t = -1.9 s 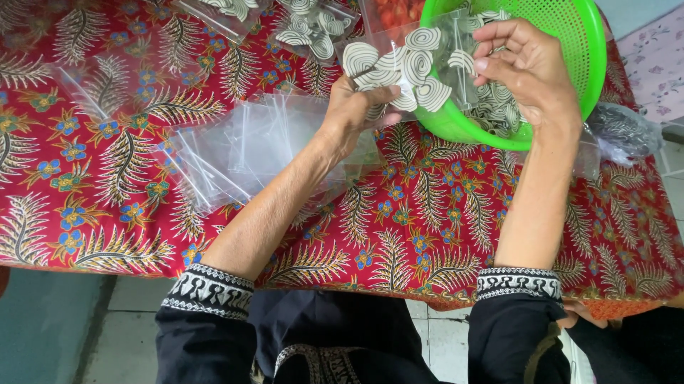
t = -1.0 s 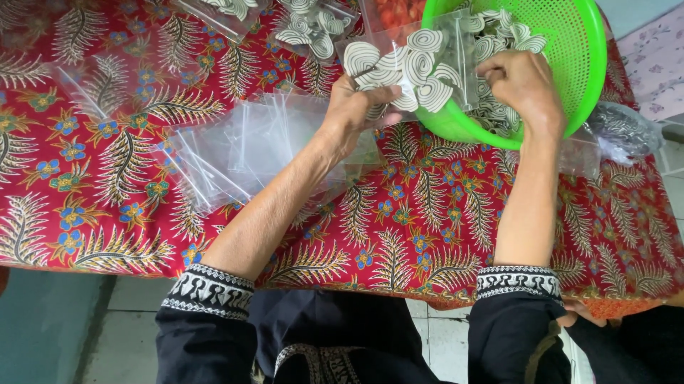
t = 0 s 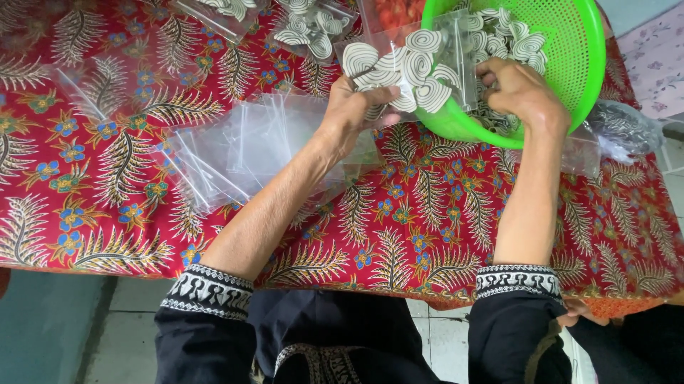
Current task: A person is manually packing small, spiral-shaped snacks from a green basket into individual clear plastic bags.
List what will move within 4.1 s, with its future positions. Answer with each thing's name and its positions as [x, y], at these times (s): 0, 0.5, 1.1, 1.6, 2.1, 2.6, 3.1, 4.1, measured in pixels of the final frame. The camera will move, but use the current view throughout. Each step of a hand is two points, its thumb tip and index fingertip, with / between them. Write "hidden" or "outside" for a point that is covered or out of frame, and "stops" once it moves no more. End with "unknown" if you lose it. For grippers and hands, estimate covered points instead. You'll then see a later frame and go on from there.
striped spiral snack: hidden hidden hidden hidden hidden [496, 84] [490, 55] [485, 46]
right hand: [504, 110]/[476, 73] [497, 113]/[467, 89] [492, 113]/[473, 82] [512, 113]/[474, 83] [516, 113]/[484, 88] [504, 90]/[490, 72] [501, 50]/[499, 28] [496, 42]/[498, 13]

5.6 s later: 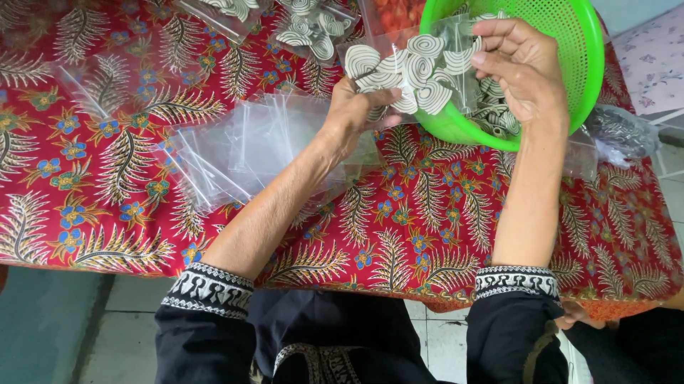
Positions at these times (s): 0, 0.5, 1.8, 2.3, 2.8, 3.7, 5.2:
striped spiral snack: [461, 60] [451, 54] [447, 54] [446, 55] [448, 54] [449, 53] hidden
right hand: [471, 60]/[475, 31] [468, 58]/[474, 41] [470, 69]/[465, 56] [471, 69]/[464, 55] [487, 48]/[503, 5] [485, 50]/outside [460, 56]/[454, 58]

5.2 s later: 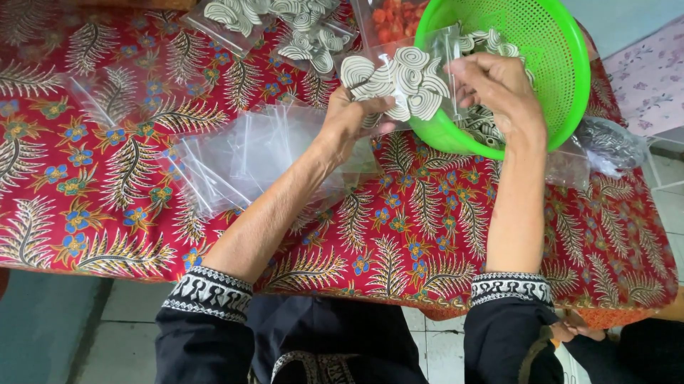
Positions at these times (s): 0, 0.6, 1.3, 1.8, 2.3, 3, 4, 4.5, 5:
clear zip bag of spiral snacks: [402, 81] [402, 82] [404, 80] [407, 83] [408, 84] [409, 86] [412, 89] stops
left hand: [393, 104]/[384, 89] [393, 102]/[388, 86] [395, 102]/[387, 87] [397, 105]/[390, 93] [398, 107]/[391, 93] [399, 106]/[393, 91] [400, 109]/[392, 93] [401, 110]/[394, 94] [403, 112]/[399, 100]
right hand: [452, 71]/[447, 73] [449, 75]/[450, 79] [454, 69]/[452, 70] [454, 71]/[455, 76] [454, 65]/[458, 73] [458, 63]/[456, 70] [463, 55]/[458, 51] [463, 56]/[459, 62] [467, 53]/[462, 59]

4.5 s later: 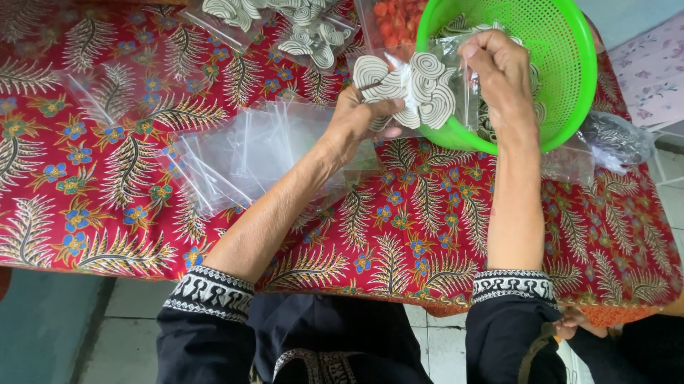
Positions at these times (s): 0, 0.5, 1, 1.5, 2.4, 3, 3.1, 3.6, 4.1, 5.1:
clear zip bag of spiral snacks: [415, 85] [417, 88] [401, 68] [406, 70] [392, 58] [394, 61] [394, 62] [400, 66] [405, 69] [385, 46]
left hand: [403, 106]/[396, 89] [405, 108]/[401, 95] [392, 89]/[386, 75] [395, 91]/[389, 77] [387, 78]/[379, 67] [388, 79]/[384, 70] [389, 81]/[383, 70] [392, 85]/[386, 73] [395, 88]/[387, 75] [379, 66]/[372, 55]
right hand: [466, 50]/[463, 56] [470, 47]/[465, 54] [453, 55]/[448, 58] [453, 56]/[454, 68] [446, 61]/[443, 59] [446, 63]/[443, 62] [450, 55]/[445, 55] [450, 59]/[448, 63] [454, 56]/[452, 59] [448, 56]/[444, 59]

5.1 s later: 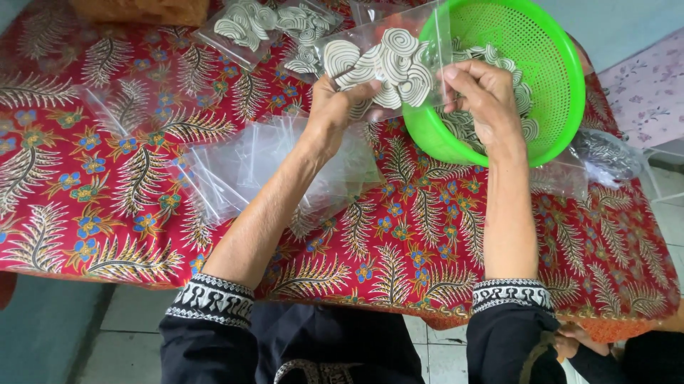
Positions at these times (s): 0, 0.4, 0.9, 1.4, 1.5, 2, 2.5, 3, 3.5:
clear zip bag of spiral snacks: [386, 67] [387, 62] [382, 55] [377, 52] [378, 51] [356, 38] [268, 44] [244, 43] [251, 29]
left hand: [380, 86]/[373, 76] [380, 84]/[372, 72] [375, 76]/[366, 65] [371, 75]/[365, 63] [372, 74]/[365, 62] [346, 61]/[341, 46] [266, 63]/[224, 63] [241, 66]/[195, 72] [261, 54]/[195, 35]
right hand: [445, 77]/[441, 80] [443, 80]/[439, 82] [439, 77]/[434, 82] [434, 80]/[429, 86] [434, 79]/[429, 83] [431, 68]/[425, 47] [367, 124]/[365, 107] [367, 124]/[364, 111] [369, 118]/[364, 108]

